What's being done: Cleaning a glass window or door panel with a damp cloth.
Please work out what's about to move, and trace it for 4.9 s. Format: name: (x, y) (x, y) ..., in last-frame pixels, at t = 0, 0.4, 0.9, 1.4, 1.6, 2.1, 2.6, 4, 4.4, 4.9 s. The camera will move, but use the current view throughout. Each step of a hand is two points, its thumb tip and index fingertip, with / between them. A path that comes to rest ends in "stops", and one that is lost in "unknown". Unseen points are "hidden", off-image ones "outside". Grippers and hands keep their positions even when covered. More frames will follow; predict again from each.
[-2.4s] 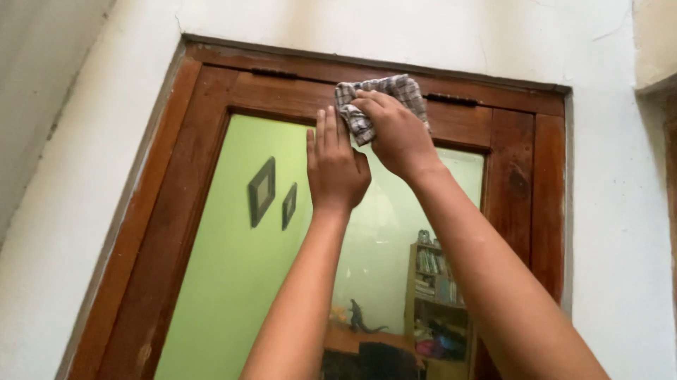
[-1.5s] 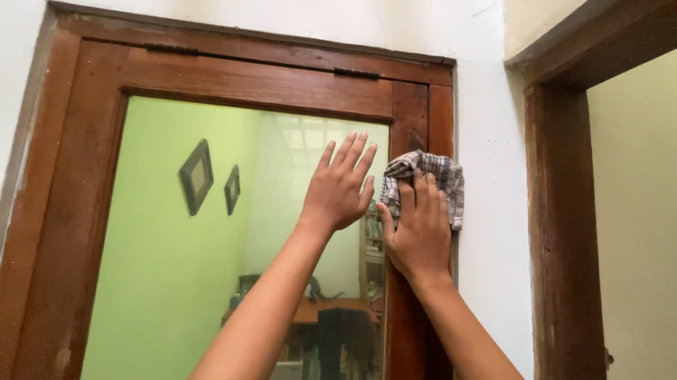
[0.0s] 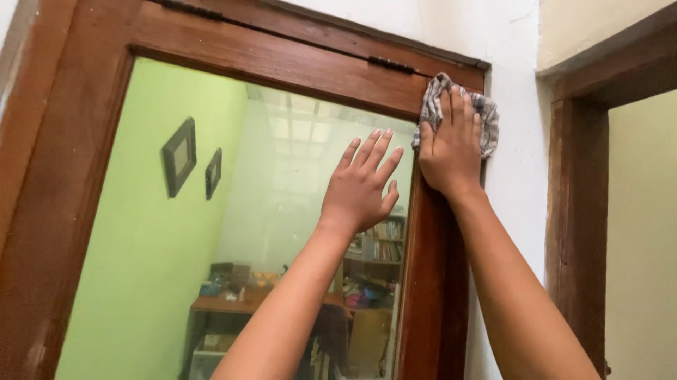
checkered cleaning cloth: (457, 118) (451, 131) (444, 229) (452, 164) (454, 152) (449, 241) (459, 143) (448, 306) outside (455, 266)
left hand: (392, 184)/(397, 149) (386, 182)/(392, 145) (377, 194)/(383, 155) (382, 205)/(386, 167) (384, 203)/(389, 167) (388, 206)/(395, 167) (389, 207)/(396, 168) (373, 320)/(382, 275) (379, 345)/(387, 299) (374, 347)/(384, 303)
right hand: (423, 126)/(446, 91) (413, 143)/(440, 104) (405, 249)/(428, 206) (421, 171)/(440, 138) (423, 160)/(442, 127) (415, 254)/(434, 215) (430, 153)/(443, 120) (409, 322)/(430, 278) outside/(431, 355) (417, 274)/(436, 236)

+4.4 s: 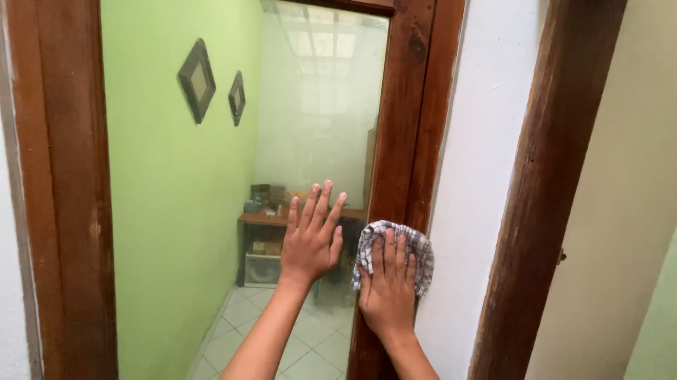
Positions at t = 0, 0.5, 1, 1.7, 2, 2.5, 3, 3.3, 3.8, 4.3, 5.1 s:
checkered cleaning cloth: (394, 259) (401, 167) (333, 219) (269, 129) (298, 206) (279, 137) (344, 136) (291, 98) (352, 101) (303, 104) (239, 133)
left hand: (338, 228)/(342, 194) (336, 231)/(342, 197) (286, 212)/(282, 176) (230, 172)/(214, 137) (229, 181)/(213, 137) (252, 195)/(220, 137) (264, 189)/(228, 136) (258, 184)/(229, 138) (255, 185)/(227, 140) (250, 185)/(227, 138) (225, 177)/(200, 136)
right hand: (362, 269)/(380, 236) (371, 175)/(386, 142) (316, 236)/(314, 202) (243, 141)/(248, 101) (282, 220)/(277, 185) (259, 155)/(257, 112) (326, 146)/(327, 106) (268, 116)/(266, 72) (325, 111)/(337, 72) (269, 131)/(277, 84) (221, 160)/(219, 111)

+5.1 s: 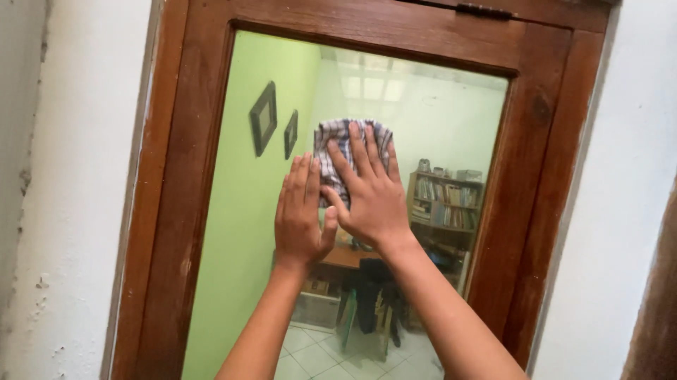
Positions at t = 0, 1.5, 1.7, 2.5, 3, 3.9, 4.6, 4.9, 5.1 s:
checkered cleaning cloth: (351, 160) (307, 76) (283, 111) (269, 141) (321, 87) (226, 58) (195, 186) (205, 124) (194, 150)
left hand: (332, 204)/(314, 160) (327, 104)/(313, 49) (303, 136)/(286, 87) (289, 153)/(273, 117) (337, 100)/(337, 60) (248, 73)/(246, 33) (211, 200)/(208, 163) (217, 141)/(218, 101) (214, 166)/(207, 127)
right hand: (329, 186)/(336, 137) (388, 169)/(404, 126) (390, 169)/(406, 128) (401, 169)/(407, 130) (390, 168)/(401, 128) (309, 122)/(313, 80) (293, 132)/(306, 87) (286, 149)/(301, 103) (286, 153)/(299, 105)

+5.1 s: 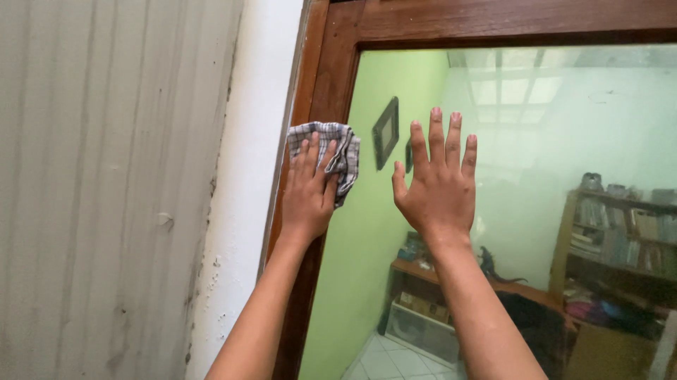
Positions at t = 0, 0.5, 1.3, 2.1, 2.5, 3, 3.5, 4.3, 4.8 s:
checkered cleaning cloth: (323, 160) (317, 211) (391, 189) (497, 210) (611, 253) (580, 379) (469, 379) outside outside
left hand: (337, 174)/(334, 141) (329, 224)/(326, 193) (403, 206)/(406, 171) (524, 237)/(519, 191) (633, 295)/(661, 242) outside/(621, 377) outside/(491, 368) outside outside/(476, 368)
right hand: (401, 164)/(418, 119) (420, 188)/(423, 151) (552, 249)/(558, 205) outside outside outside outside outside outside

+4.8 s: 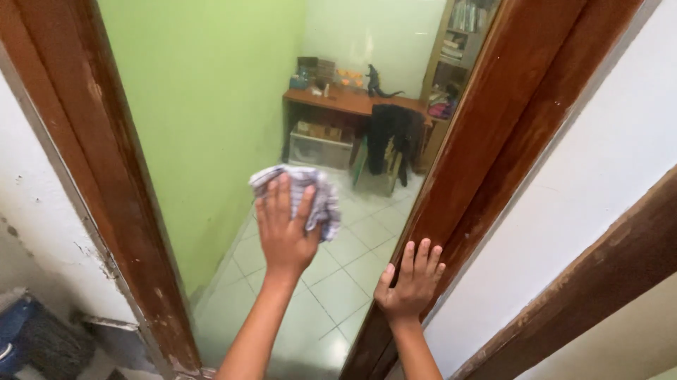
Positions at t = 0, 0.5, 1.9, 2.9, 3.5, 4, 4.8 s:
checkered cleaning cloth: (296, 201) (338, 232) (234, 263) (233, 241) (159, 171) (303, 202) (339, 234)
left hand: (319, 218)/(311, 187) (342, 245)/(360, 221) (218, 289)/(221, 247) (160, 249)/(145, 228) (162, 255)/(146, 234) (159, 257)/(141, 236) (156, 262)/(134, 242)
right hand: (394, 266)/(411, 242) (390, 266)/(405, 242) (221, 274)/(222, 245) (212, 241)/(209, 222) (132, 190)/(119, 150) (264, 202)/(286, 176) (317, 232)/(341, 208)

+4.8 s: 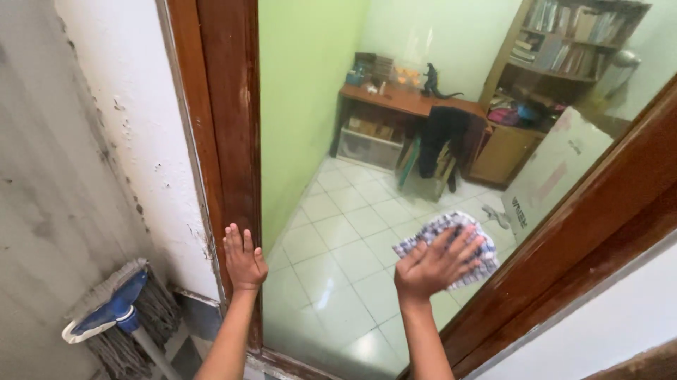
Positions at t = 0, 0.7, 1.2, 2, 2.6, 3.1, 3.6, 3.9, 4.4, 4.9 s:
checkered cleaning cloth: (450, 249) (443, 272) (408, 306) (469, 320) (480, 308) (499, 262) (433, 291) (404, 230) (355, 237) (337, 272)
left hand: (257, 247)/(244, 228) (306, 283)/(289, 257) (342, 311)/(331, 283) (418, 315)/(417, 285) (412, 314)/(410, 283) (408, 318)/(405, 285) (356, 298)/(347, 269) (354, 304)/(347, 275) (382, 257)/(370, 230) (358, 286)/(346, 262)
right hand: (426, 244)/(454, 224) (419, 270)/(440, 251) (389, 312)/(397, 293) (449, 321)/(468, 308) (455, 308)/(472, 292) (467, 262)/(492, 237) (416, 298)/(425, 274) (388, 248)/(397, 213) (415, 295)/(412, 268) (429, 300)/(420, 284)

